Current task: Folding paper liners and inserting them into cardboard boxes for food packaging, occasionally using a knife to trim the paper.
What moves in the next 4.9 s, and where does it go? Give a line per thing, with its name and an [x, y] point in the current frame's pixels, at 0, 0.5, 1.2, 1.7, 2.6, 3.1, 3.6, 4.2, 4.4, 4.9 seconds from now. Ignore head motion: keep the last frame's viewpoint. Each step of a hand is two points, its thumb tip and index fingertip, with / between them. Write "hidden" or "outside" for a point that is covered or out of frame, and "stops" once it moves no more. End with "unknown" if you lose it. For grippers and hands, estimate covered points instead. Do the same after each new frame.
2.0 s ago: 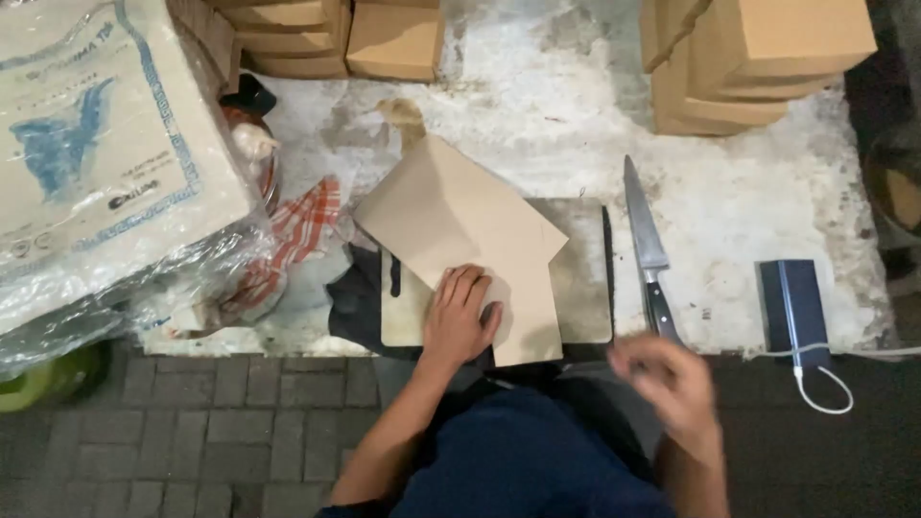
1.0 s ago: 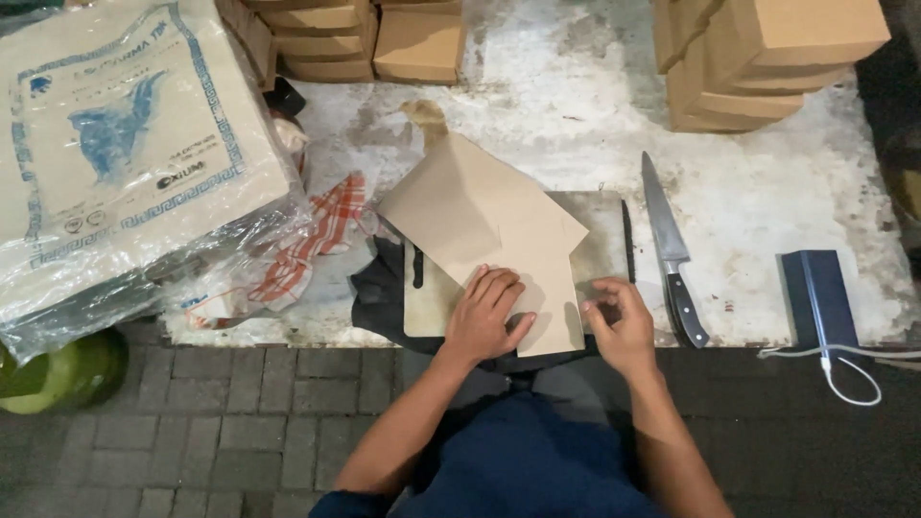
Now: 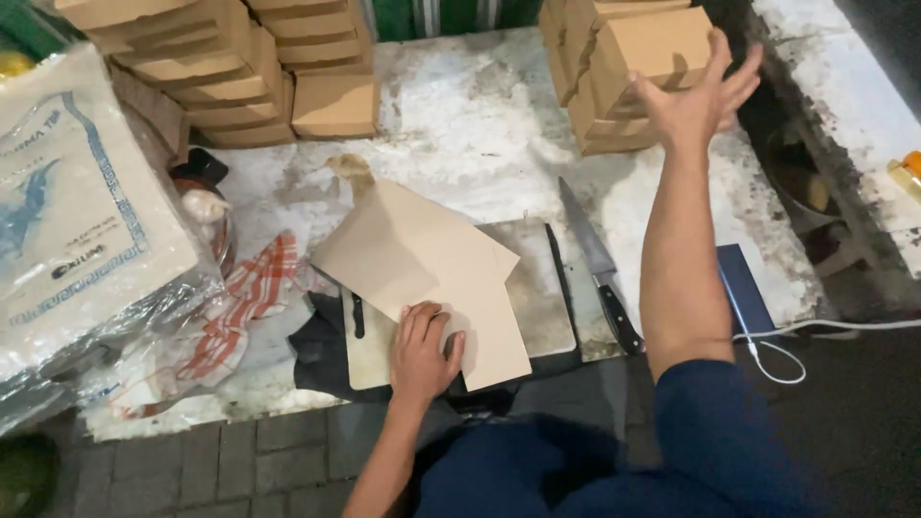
brown cardboard food box: [655, 55] [648, 72] [486, 284] [447, 285] [372, 272] [381, 280] [364, 273] [460, 291] [448, 292] [427, 283]
small glossy paper liner: [491, 331] [491, 331] [491, 331] [491, 331] [485, 332] [503, 339] [519, 325] [610, 281] [589, 274] [508, 292]
left hand: [460, 332]/[448, 317] [460, 332]/[448, 316] [514, 339]/[475, 277] [408, 263]/[418, 241] [278, 232]/[293, 235] [294, 237]/[312, 240] [266, 241]/[286, 243] [414, 219]/[413, 226] [440, 261]/[390, 231] [447, 325]/[433, 298]
right hand: [636, 73]/[714, 32] [629, 92]/[685, 61] [503, 332]/[516, 288] [481, 360]/[529, 285] [513, 371]/[501, 364] [540, 367]/[543, 332] [564, 334]/[575, 332] [624, 301]/[647, 273] [622, 299]/[640, 268] [559, 299]/[559, 255]

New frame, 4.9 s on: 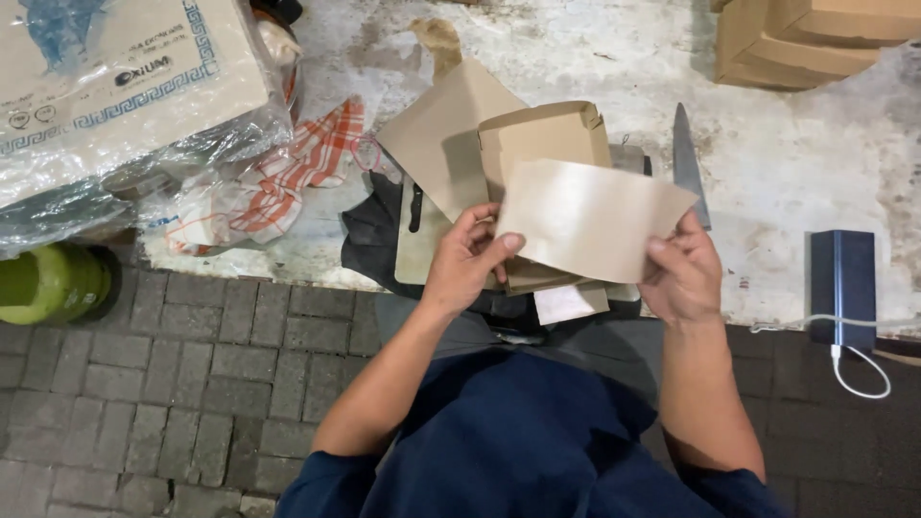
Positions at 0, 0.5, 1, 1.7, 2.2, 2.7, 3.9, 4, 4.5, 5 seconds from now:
brown cardboard food box: [547, 155] [547, 155] [547, 155] [547, 155] [547, 155] [590, 218] [569, 244] [563, 241] [548, 207] outside
small glossy paper liner: [590, 220] [559, 244] [553, 249] [547, 250] [551, 249] [562, 249] hidden hidden hidden hidden
small glossy paper liner: [570, 301] [570, 301] [570, 301] [570, 301] [570, 301] [570, 301] [570, 301] [570, 301] [570, 301] [538, 200]
left hand: [515, 240]/[504, 207] [505, 273]/[474, 210] [523, 274]/[512, 266] [537, 285]/[502, 279] [489, 192]/[457, 173] [509, 233]/[524, 199] [552, 302]/[548, 264] [541, 291]/[546, 262] [547, 245]/[559, 220] outside
right hand: [647, 242]/[662, 193] [617, 244]/[636, 211] [605, 250]/[606, 235] [577, 263]/[596, 245] [573, 292]/[628, 225] [596, 279]/[653, 225] [614, 266]/[625, 242] [613, 268]/[627, 245] [616, 270]/[627, 244] [572, 259]/[575, 231]

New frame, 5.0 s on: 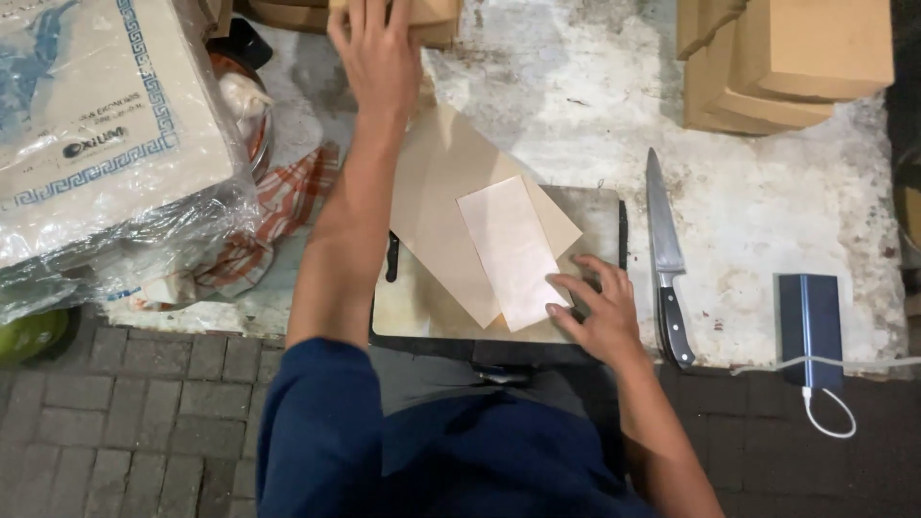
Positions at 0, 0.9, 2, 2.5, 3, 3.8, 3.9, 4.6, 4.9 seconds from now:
brown cardboard food box: [817, 50] [817, 50] [817, 50] [817, 50] [817, 50] [670, 195] [607, 243] [561, 292] [528, 274]
small glossy paper liner: [515, 253] [530, 249] [530, 249] [530, 249] [530, 249] [530, 249] [530, 249] [530, 249] [568, 264]
left hand: [392, 19]/outside [268, 53]/[265, 64] [235, 252]/[231, 251] unknown
right hand: [551, 305]/[553, 277] [558, 301]/[565, 277] [561, 297]/[565, 275] [562, 296]/[565, 275] [675, 196]/[738, 164] [669, 224]/[669, 207] [611, 272]/[608, 265] [567, 312]/[624, 281] [575, 331]/[609, 294]

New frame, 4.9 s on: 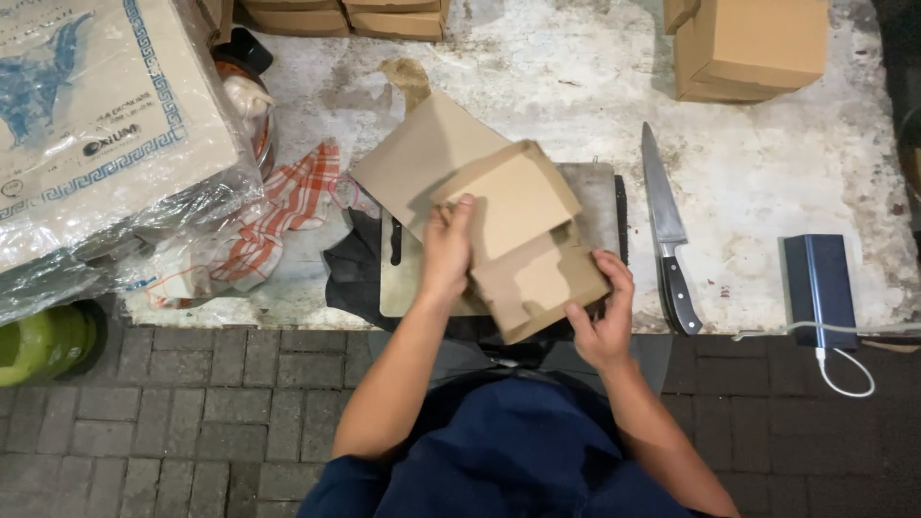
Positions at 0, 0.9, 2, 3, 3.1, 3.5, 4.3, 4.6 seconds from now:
brown cardboard food box: [521, 242] [488, 222] [520, 218] [520, 218] [520, 218] [520, 218] [548, 262] [543, 264]
small glossy paper liner: [560, 231] [659, 264] [531, 260] [528, 266] [527, 265] [535, 265] [546, 284] hidden
left hand: [469, 184]/[442, 201] [419, 163]/[430, 172] [482, 287]/[486, 266] [520, 327]/[483, 300] [523, 327]/[483, 300] [520, 309]/[498, 275] [476, 272]/[491, 237] [484, 286]/[511, 279]
right hand: [572, 297]/[603, 258] [707, 301]/[718, 312] [595, 248]/[588, 264] [558, 311]/[581, 275] [552, 312]/[578, 275] [561, 305]/[574, 258] [569, 301]/[609, 263] [570, 300]/[622, 259]

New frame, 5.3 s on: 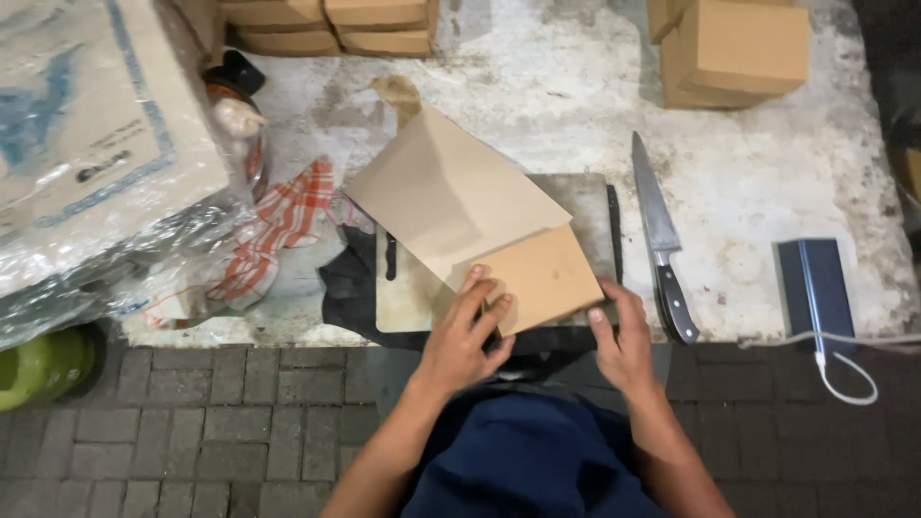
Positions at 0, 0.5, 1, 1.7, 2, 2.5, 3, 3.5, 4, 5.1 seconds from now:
brown cardboard food box: [537, 279] [531, 267] [409, 32] outside outside outside hidden hidden hidden hidden
large brown paper sheet: [449, 199] [449, 199] [449, 199] [449, 199] [449, 199] [449, 199] [454, 214] [467, 235] [482, 245] [475, 241]
left hand: [515, 332]/[514, 300] [520, 295]/[537, 278] [398, 74]/[402, 32] [373, 2]/outside [423, 51]/outside [515, 334]/[501, 274] [503, 326]/[490, 272] [493, 321]/[501, 294] [502, 303]/[497, 281] [495, 300]/[493, 274]
right hand: [597, 310]/[600, 284] [593, 286]/[607, 283] [551, 289]/[550, 283] [544, 285]/[544, 284] [543, 288]/[543, 288] [561, 279]/[570, 262] [571, 307]/[579, 286] [581, 302]/[591, 285] [558, 315]/[573, 273] [512, 302]/[520, 261]

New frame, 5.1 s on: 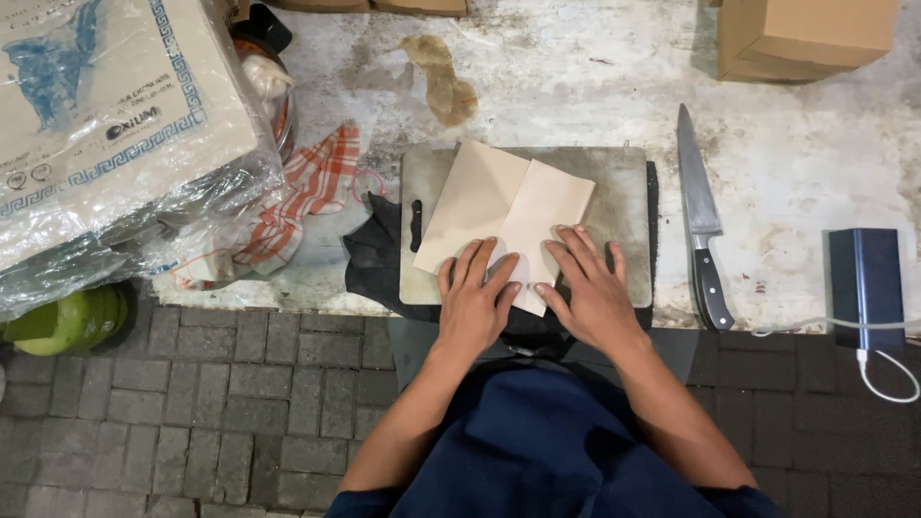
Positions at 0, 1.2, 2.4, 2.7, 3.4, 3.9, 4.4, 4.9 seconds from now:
left hand: [519, 283]/[518, 257] [526, 293]/[515, 258] [526, 295]/[514, 260] [528, 296]/[515, 261] [544, 246]/[536, 207] [557, 218]/[573, 195] [519, 191]/[514, 160] [476, 247]/[423, 229]
right hand: [536, 286]/[547, 244] [532, 288]/[545, 244] [554, 244]/[607, 181] [597, 183]/[649, 133] [574, 248]/[569, 221] [570, 265]/[560, 241] [582, 285]/[588, 253] [540, 314]/[542, 275]

